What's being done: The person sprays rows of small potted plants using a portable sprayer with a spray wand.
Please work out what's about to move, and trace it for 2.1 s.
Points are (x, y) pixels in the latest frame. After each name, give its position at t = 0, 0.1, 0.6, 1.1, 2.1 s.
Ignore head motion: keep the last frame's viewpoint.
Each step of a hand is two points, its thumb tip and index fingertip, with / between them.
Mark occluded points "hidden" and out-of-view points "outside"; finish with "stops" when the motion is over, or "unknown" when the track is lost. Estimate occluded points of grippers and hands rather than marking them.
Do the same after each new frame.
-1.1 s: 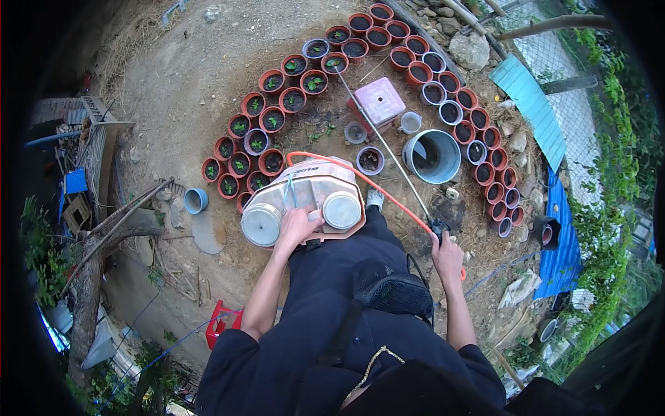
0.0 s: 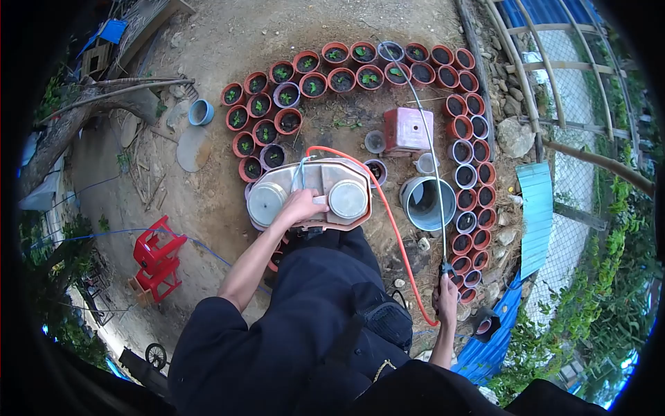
portable sprayer tank: (309, 193) (309, 197) (319, 225) (344, 257) (347, 272)
spray wand with orange hose: (435, 170) (426, 161) (390, 151) (374, 133) (354, 176)
left hand: (328, 209)/(317, 200) (330, 210)/(319, 204) (342, 227)/(330, 227) (360, 254)/(350, 256) (356, 262)/(354, 265)
right hand: (445, 274)/(436, 287) (447, 268)/(439, 283) (451, 226)/(452, 241) (465, 201)/(469, 215) (426, 219)/(428, 229)

